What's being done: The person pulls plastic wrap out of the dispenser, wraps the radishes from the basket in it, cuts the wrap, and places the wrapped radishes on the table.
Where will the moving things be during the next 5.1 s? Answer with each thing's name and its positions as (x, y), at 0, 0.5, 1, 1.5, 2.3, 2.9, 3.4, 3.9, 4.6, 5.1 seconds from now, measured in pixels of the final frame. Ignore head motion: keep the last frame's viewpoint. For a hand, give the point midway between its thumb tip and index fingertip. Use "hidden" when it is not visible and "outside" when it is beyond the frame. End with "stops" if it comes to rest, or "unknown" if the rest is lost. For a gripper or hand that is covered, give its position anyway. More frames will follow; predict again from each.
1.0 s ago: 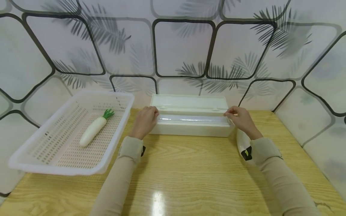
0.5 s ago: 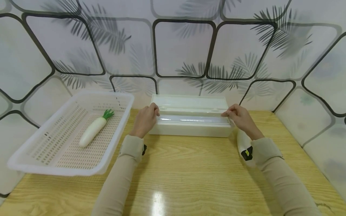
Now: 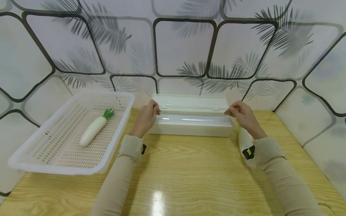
clear plastic wrap sheet: (192, 116) (193, 115) (193, 113) (194, 112) (194, 110) (195, 109) (196, 109) (197, 115) (194, 144) (193, 156)
left hand: (158, 108) (159, 108) (159, 103) (158, 100) (154, 94) (151, 90) (147, 88) (145, 100) (153, 163) (157, 186)
right hand: (229, 108) (232, 105) (231, 101) (236, 101) (244, 96) (254, 92) (265, 93) (270, 105) (247, 159) (233, 183)

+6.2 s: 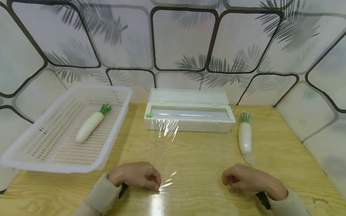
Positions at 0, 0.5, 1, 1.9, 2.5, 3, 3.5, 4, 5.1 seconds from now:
white radish with green leaves: (92, 124) (92, 124) (92, 124) (92, 124) (92, 124) (92, 124) (92, 124) (92, 123) (106, 103)
left hand: (157, 191) (157, 189) (147, 162) (98, 106) (98, 108) (95, 113) unknown
right hand: (226, 188) (228, 189) (228, 192) (226, 201) stops

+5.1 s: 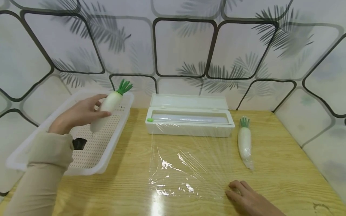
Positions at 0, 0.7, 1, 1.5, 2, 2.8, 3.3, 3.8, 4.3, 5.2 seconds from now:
white radish with green leaves: (109, 106) (133, 117) (147, 124) (165, 134) (180, 146) (193, 163) (195, 167) stops
left hand: (111, 105) (135, 118) (147, 126) (165, 135) (179, 147) (192, 163) (194, 167) (195, 170) (193, 166) (165, 183)
right hand: (225, 207) (225, 207) (225, 207) (225, 207) (225, 207) (225, 207) (224, 207) (224, 206) (227, 198) (231, 199)

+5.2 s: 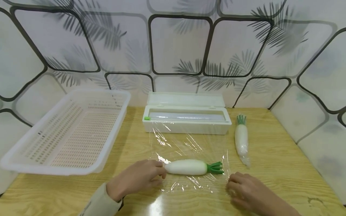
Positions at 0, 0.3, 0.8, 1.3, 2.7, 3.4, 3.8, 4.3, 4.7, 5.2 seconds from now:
white radish with green leaves: (191, 167) (191, 167) (191, 167) (191, 167) (191, 167) (191, 162) (191, 163) (191, 163) (192, 162) (191, 159)
clear plastic wrap sheet: (189, 155) (189, 155) (189, 156) (189, 155) (189, 148) (189, 146) stops
left hand: (163, 181) (157, 190) (155, 187) (154, 185) (156, 162) (157, 159) (156, 159) (168, 162) (168, 162) (170, 159)
right hand: (228, 195) (230, 196) (229, 193) (232, 192) (231, 165) (224, 162) (227, 156) (216, 166) (214, 167) (213, 162)

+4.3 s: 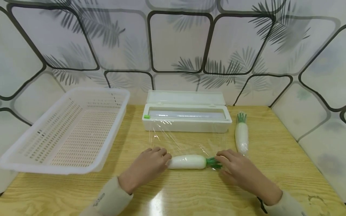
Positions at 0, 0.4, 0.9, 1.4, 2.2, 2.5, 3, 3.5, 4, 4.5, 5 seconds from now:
white radish with green leaves: (191, 162) (192, 160) (192, 158) (191, 153) (191, 149) (191, 146) (191, 144) (190, 139) stops
clear plastic wrap sheet: (189, 145) (189, 144) (189, 142) (188, 140) (188, 138) (188, 137) (188, 136) (187, 133) (187, 132) (187, 132) (183, 134)
left hand: (168, 160) (168, 161) (170, 157) (172, 151) (172, 146) (172, 145) (173, 145) (173, 138) (174, 137) (173, 133) (157, 119)
right hand: (216, 165) (215, 166) (214, 161) (212, 155) (212, 149) (212, 144) (210, 142) (211, 138) (210, 134) (210, 134) (207, 129)

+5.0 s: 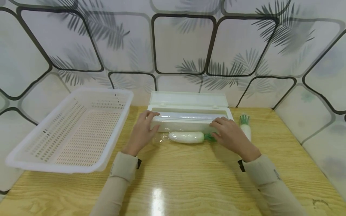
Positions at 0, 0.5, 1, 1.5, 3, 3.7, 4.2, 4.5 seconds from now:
green sliding cutter: (150, 118) (150, 118) (150, 118) (149, 118) (159, 117) hidden hidden hidden
left hand: (159, 120) (153, 118) stops
right hand: (209, 130) (192, 120) (170, 117) (148, 117) (161, 119) (184, 120) (212, 121) (224, 122)

